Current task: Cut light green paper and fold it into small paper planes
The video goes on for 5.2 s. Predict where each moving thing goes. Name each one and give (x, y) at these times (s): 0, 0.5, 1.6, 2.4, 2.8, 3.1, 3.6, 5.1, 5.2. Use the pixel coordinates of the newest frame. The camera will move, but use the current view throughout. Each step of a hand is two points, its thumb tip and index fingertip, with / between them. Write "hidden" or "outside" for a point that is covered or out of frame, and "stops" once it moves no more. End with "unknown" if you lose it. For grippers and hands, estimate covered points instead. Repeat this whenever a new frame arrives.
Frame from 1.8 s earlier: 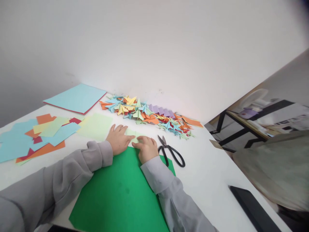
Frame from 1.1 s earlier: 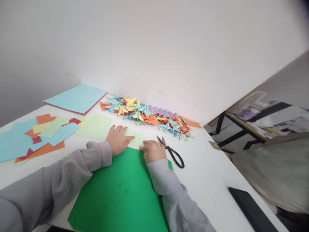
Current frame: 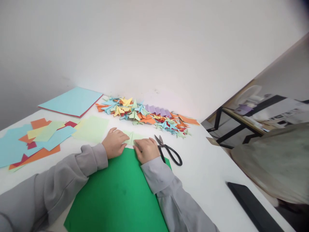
right hand: (135, 146)/(133, 143) (135, 143)/(131, 143) (137, 144)/(133, 145) (136, 142)/(135, 142) (135, 144)/(132, 144) (135, 145)/(133, 147) (138, 141)/(137, 141) (135, 143)/(133, 143) (136, 144)/(132, 143)

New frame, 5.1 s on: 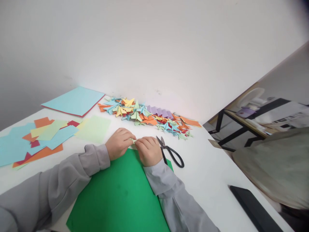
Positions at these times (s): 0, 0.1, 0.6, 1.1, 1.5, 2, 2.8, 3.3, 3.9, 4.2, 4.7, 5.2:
light green folded paper: (134, 142) (134, 142) (135, 144) (133, 135) (138, 138) (137, 140) (139, 140) (138, 143) (138, 141) (137, 141) (135, 143) (135, 144)
left hand: (131, 142)/(133, 145) (131, 143)/(134, 146) (130, 143)/(133, 146) (129, 129)/(125, 130) (132, 134)/(131, 132) (131, 136)/(132, 134) (136, 140)/(137, 134) (135, 140)/(134, 136) (138, 140)/(134, 142) (137, 140)/(131, 143) (137, 142)/(135, 141) (137, 142)/(133, 143)
right hand: (137, 144)/(135, 144) (138, 144)/(134, 144) (137, 143)/(138, 148) (141, 139)/(145, 132) (142, 140)/(144, 141) (141, 141)/(142, 139) (144, 141)/(144, 139) (143, 139)/(142, 141) (141, 141)/(142, 141) (142, 140)/(141, 140) (139, 142)/(138, 141) (138, 143)/(139, 141)

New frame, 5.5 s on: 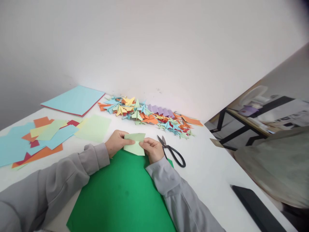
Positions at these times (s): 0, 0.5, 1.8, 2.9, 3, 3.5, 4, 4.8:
light green folded paper: (136, 143) (138, 141) (139, 146) (141, 145) stops
left hand: (137, 142)/(134, 143) (136, 139)/(137, 139) (137, 142)/(135, 139) (132, 143)/(140, 137) (132, 144)/(141, 142) (136, 143)/(136, 146) (137, 145)/(138, 144) (138, 145)/(136, 144)
right hand: (138, 145)/(139, 141) (142, 142)/(145, 140) (142, 138)/(141, 141) (145, 137)/(147, 145) (146, 136)/(146, 144) (149, 139)/(145, 135) (139, 143)/(141, 141) (140, 142)/(141, 141)

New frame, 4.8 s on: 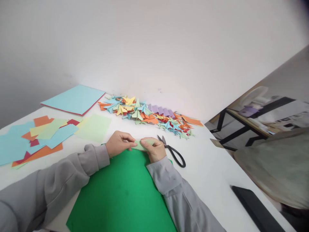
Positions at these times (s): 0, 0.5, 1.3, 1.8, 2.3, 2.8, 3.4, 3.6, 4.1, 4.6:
light green folded paper: (143, 143) (143, 143) (143, 144) (144, 142) (141, 143) (139, 146) (139, 145) (139, 146) (139, 139) (136, 141)
left hand: (139, 145)/(136, 144) (139, 145)/(134, 146) (140, 142)/(131, 146) (137, 142)/(135, 144) (132, 142)/(132, 146) (134, 143)/(132, 145) (134, 143)/(133, 146) (133, 143)/(131, 147) (135, 142)/(137, 139) (135, 135)/(136, 138)
right hand: (140, 141)/(141, 140) (138, 143)/(140, 140) (135, 146)/(139, 145) (138, 143)/(142, 141) (138, 143)/(139, 139) (139, 144)/(136, 147) (138, 145)/(135, 145) (137, 145)/(135, 148) (142, 140)/(142, 139) (139, 141)/(138, 142)

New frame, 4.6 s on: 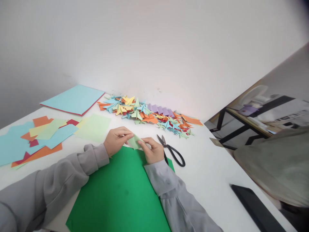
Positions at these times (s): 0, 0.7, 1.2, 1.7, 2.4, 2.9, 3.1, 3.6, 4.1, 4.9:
light green folded paper: (135, 141) (137, 139) (137, 139) (134, 145) (132, 149) (132, 151) stops
left hand: (135, 135)/(135, 138) (134, 137)/(136, 131) (137, 138)/(135, 131) (129, 136)/(134, 132) (132, 138)/(133, 139) stops
right hand: (138, 141)/(137, 142) (144, 138)/(139, 141) (136, 145)/(134, 136) (142, 140)/(138, 137) (138, 143)/(135, 138) (136, 143)/(134, 140) (136, 143)/(134, 139) (136, 144)/(135, 137) (136, 144)/(133, 138) (132, 146)/(132, 146)

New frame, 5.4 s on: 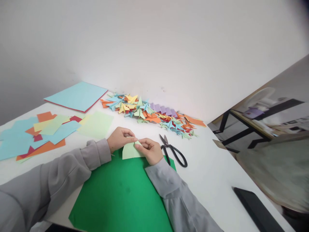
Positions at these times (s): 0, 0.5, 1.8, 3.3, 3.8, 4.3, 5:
left hand: (138, 140)/(136, 139) (137, 132)/(137, 137) (138, 138)/(137, 139) (139, 136)/(137, 138) (139, 137)/(137, 137) (138, 140)/(136, 139) (139, 142)/(137, 138)

